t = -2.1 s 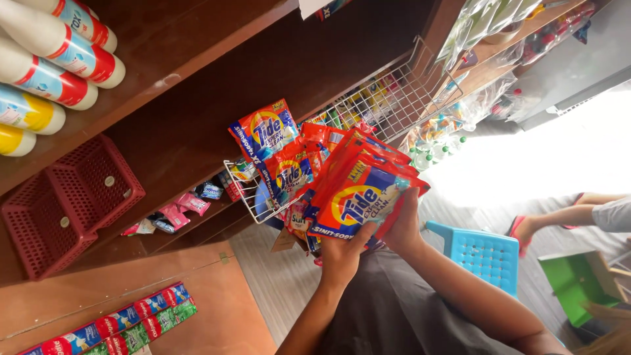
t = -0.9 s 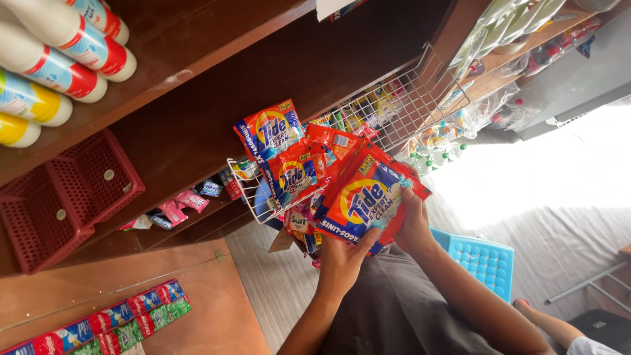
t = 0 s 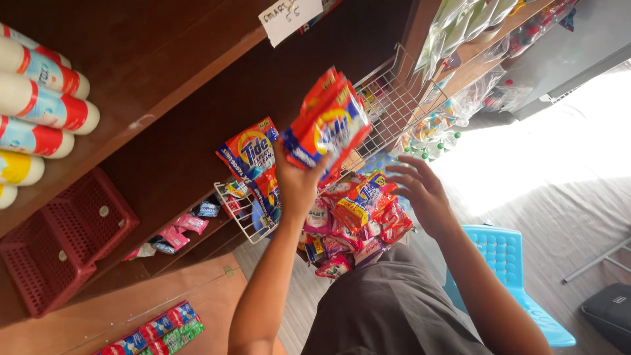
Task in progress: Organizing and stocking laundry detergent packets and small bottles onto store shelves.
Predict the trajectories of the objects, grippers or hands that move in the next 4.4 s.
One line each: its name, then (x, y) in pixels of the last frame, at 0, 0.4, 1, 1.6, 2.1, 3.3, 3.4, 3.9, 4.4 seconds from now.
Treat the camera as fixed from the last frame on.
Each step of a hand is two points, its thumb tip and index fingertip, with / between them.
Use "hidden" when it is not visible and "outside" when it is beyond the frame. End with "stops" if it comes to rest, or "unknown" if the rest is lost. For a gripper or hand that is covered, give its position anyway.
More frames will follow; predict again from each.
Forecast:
stack of orange Tide detergent packets: (327, 128) (331, 20) (338, 18) (336, 12) (335, 39) stops
strip of orange Tide detergent packets: (256, 163) (256, 163) (256, 163) (256, 163) (256, 163) (256, 163) (256, 163) (256, 163) (267, 181)
left hand: (331, 154)/(299, 133) (329, 37)/(306, 18) (332, 31)/(296, 19) (373, 49)/(360, 19) (379, 63)/(362, 44) (257, 254)/(255, 238) (259, 245)/(257, 231) (264, 221)/(258, 212) (257, 183)/(236, 180)
right hand: (407, 178)/(399, 159) (401, 201)/(394, 186) (405, 209)/(398, 198) (408, 210)/(400, 200) (410, 205)/(399, 195) (354, 245)/(359, 242) (361, 242)/(363, 245) (372, 241)/(375, 237) (355, 249)/(352, 242)

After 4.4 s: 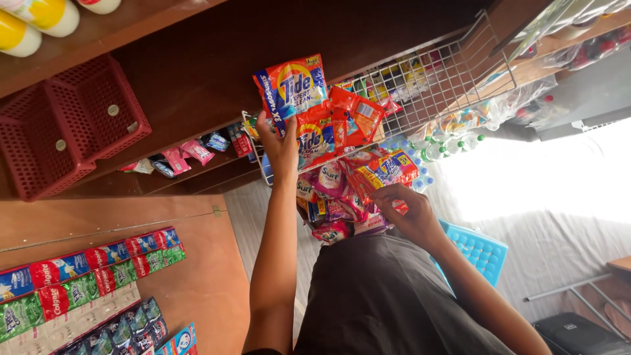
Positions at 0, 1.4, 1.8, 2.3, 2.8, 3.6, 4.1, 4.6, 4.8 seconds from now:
strip of orange Tide detergent packets: (310, 113) (335, 128) (336, 123) (342, 149) (340, 186) (339, 197) (340, 187) (348, 191) (353, 200)
left hand: (291, 117)/(268, 109) (329, 159)/(306, 141) (349, 158)/(337, 134) (348, 189)/(349, 175) (316, 210)/(294, 198) (327, 207)/(311, 175) (323, 201)/(296, 170) (311, 193)/(303, 180) (316, 192)/(310, 182)
right hand: (380, 204)/(378, 197) (380, 184)/(374, 176) (377, 186)/(373, 180) (396, 160)/(371, 161) (378, 195)/(368, 176) (381, 175)/(367, 144) (361, 191)/(362, 168) (370, 209)/(375, 157) (381, 209)/(377, 180)

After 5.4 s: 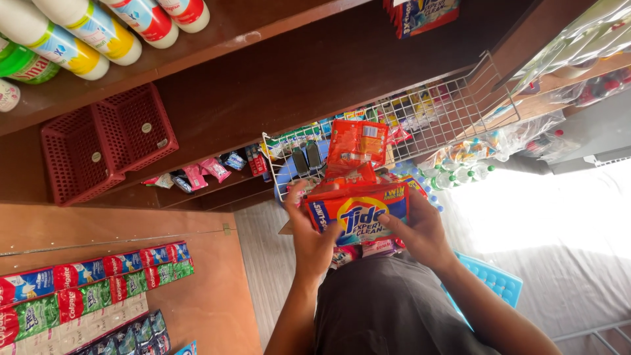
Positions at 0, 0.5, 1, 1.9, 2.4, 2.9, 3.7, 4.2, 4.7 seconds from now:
strip of orange Tide detergent packets: (357, 205) (350, 226) (345, 204) (358, 203) (354, 237) (367, 226) (370, 237) (366, 218) (382, 196)
left hand: (332, 206)/(297, 187) (338, 249)/(321, 224) (335, 215)/(321, 199) (359, 236)/(334, 202) (347, 267)/(322, 224) (357, 256)/(314, 212) (355, 224)/(336, 198) (340, 197)/(336, 190) (354, 202)/(319, 188)
right hand: (382, 218)/(386, 187) (391, 198)/(363, 207) (380, 193)/(358, 191) (413, 204)/(387, 196) (379, 187)/(362, 176) (389, 196)/(400, 144) (387, 260)/(380, 205) (399, 212)/(409, 193) (397, 207)/(394, 192)

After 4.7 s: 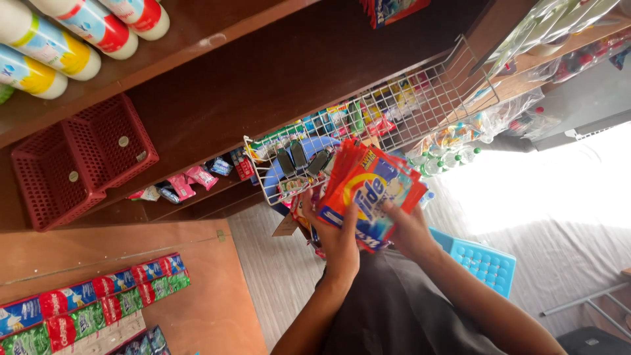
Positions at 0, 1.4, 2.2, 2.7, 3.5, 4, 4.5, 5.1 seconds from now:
strip of orange Tide detergent packets: (369, 194) (361, 206) (381, 191) (373, 198) (374, 200) (377, 199) (382, 144) (408, 4)
left hand: (341, 204)/(305, 192) (355, 200)/(344, 189) (324, 230)/(342, 190) (361, 221)/(351, 201) (373, 242)/(347, 197) (373, 238)/(349, 195) (371, 183)/(355, 146) (402, 38)/(374, 8)
right hand: (386, 204)/(382, 189) (385, 212)/(395, 174) (400, 199)/(393, 180) (411, 218)/(399, 183) (389, 212)/(399, 170) (392, 218)/(399, 172) (410, 202)/(436, 157) (416, 217)/(424, 187)

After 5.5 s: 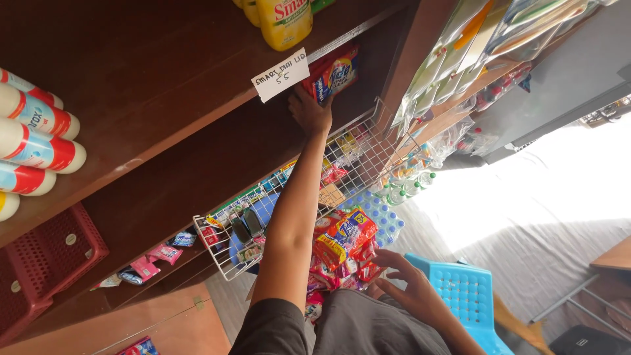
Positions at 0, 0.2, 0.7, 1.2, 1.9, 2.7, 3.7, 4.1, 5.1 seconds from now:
strip of orange Tide detergent packets: (332, 75) (332, 80) (336, 79) (344, 74) (339, 75) (328, 94) stops
small dark bottle with patterned cap: (292, 226) (292, 226) (292, 226) (292, 226) (292, 226) (292, 226) (292, 226) (294, 234) (212, 216)
left hand: (333, 99)/(295, 81) (327, 90)/(290, 83) (327, 87)/(292, 78) (341, 93)/(328, 56) (355, 111)/(356, 103) (350, 293)/(345, 295) (276, 309)/(267, 305) (257, 309)/(248, 303) (240, 300)/(227, 290)
right hand: (378, 282)/(376, 250) (380, 281)/(376, 250) (385, 280)/(378, 251) (386, 278)/(381, 250) (392, 283)/(383, 259) (360, 294)/(354, 290) (292, 233)/(289, 220) (300, 229)/(293, 218) (213, 218)/(202, 203)

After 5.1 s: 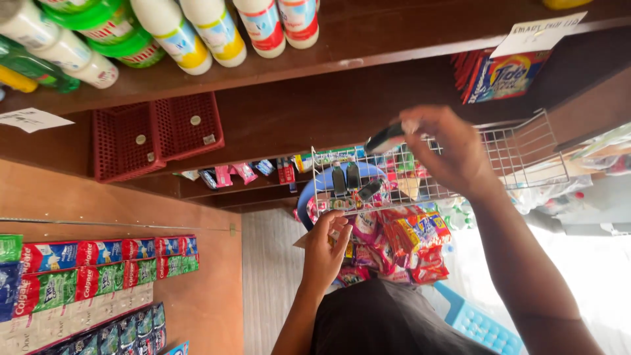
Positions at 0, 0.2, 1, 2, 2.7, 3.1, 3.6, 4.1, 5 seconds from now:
small dark bottle with patterned cap: (386, 138) (371, 60) (330, 6) (331, 14) stops
left hand: (352, 228)/(343, 213) (347, 224)/(340, 209) (340, 223)/(333, 210) (335, 220)/(328, 210) (334, 221)/(328, 211) (338, 223)/(332, 213) (347, 219)/(340, 209) (366, 203)/(359, 194) (372, 197)/(365, 186)
right hand: (408, 137)/(410, 117) (391, 52)/(397, 22) (332, 11)/outside outside outside outside (389, 184)/(385, 175) (387, 195)/(377, 179) (376, 186)/(378, 174)

